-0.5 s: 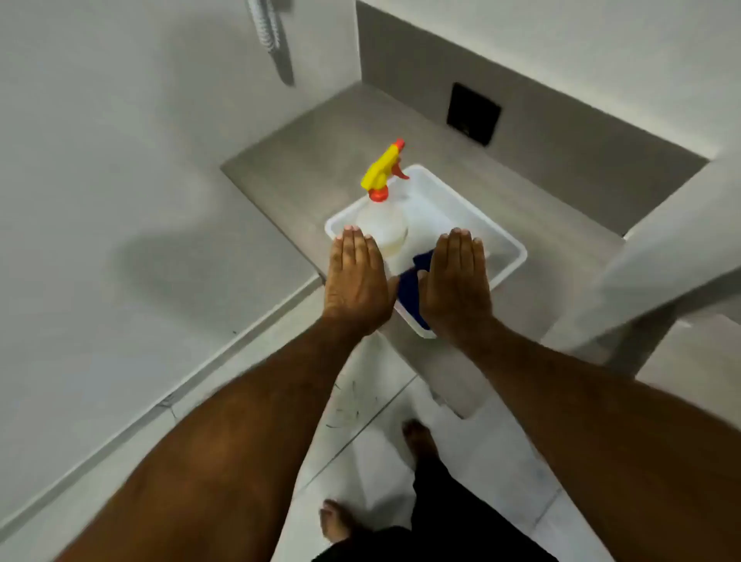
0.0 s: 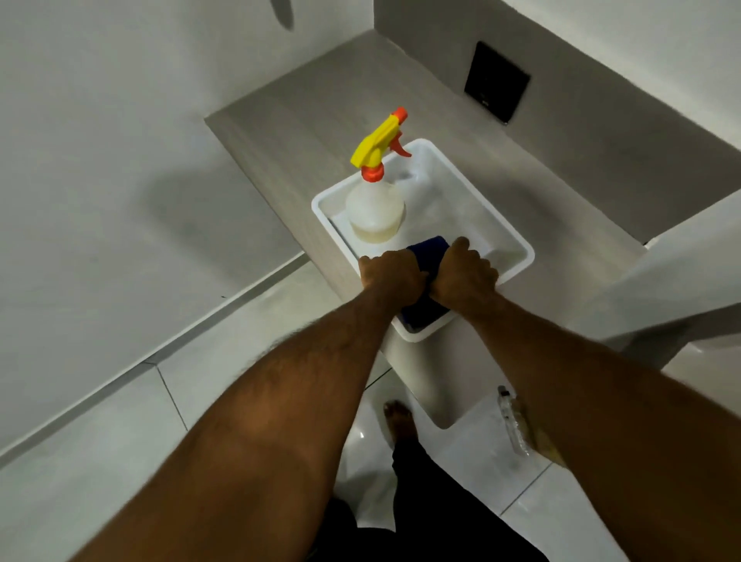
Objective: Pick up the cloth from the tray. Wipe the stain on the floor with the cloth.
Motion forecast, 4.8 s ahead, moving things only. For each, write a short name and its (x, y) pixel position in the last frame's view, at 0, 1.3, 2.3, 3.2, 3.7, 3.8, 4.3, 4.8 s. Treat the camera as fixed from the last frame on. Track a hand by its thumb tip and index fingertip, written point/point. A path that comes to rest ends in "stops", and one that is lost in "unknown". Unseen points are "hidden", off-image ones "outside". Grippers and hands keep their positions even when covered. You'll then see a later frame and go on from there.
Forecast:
folded blue cloth: (426, 282) (331, 391) (356, 388) (325, 344) (315, 360) (312, 364) (316, 402) (337, 418)
left hand: (426, 268)/(405, 277) (301, 407)/(280, 393) (298, 401)/(278, 394) stops
right hand: (427, 280)/(457, 256) (338, 389)/(331, 383) (362, 394)/(347, 381) (322, 346)/(322, 329) (317, 363)/(305, 350) (312, 373)/(307, 355) (318, 407)/(306, 390) (342, 422)/(322, 414)

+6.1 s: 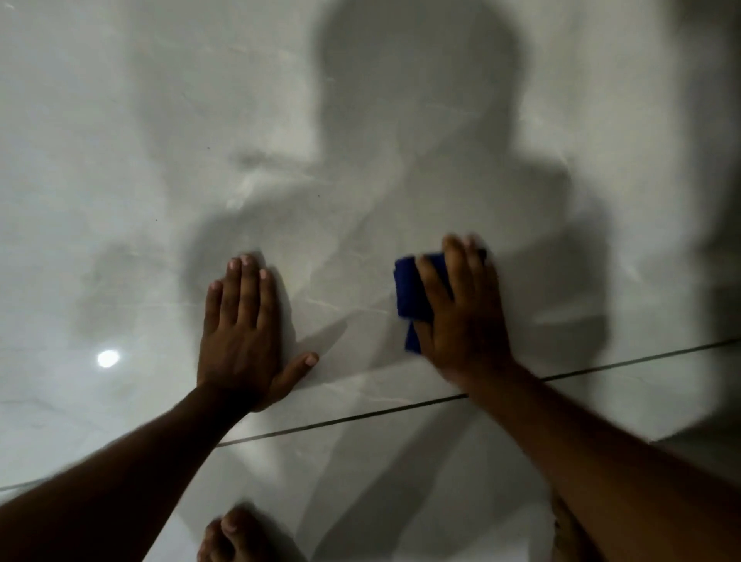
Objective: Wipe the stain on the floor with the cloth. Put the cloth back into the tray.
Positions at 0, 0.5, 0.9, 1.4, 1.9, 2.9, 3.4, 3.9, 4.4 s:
folded blue cloth: (424, 295) (429, 294) (409, 354) (499, 332) (440, 330) (278, 322) (376, 377) outside hidden
left hand: (315, 342)/(261, 268) (315, 341)/(261, 271) (316, 343)/(263, 269) (309, 350)/(258, 273) (307, 351)/(257, 276) (289, 353)/(230, 277) (307, 403)/(251, 353) unknown
right hand: (411, 306)/(424, 254) (424, 300)/(436, 244) (417, 367)/(401, 312) (492, 337)/(543, 320) (440, 346)/(447, 293) (295, 349)/(268, 294) (337, 399)/(387, 344) outside unknown

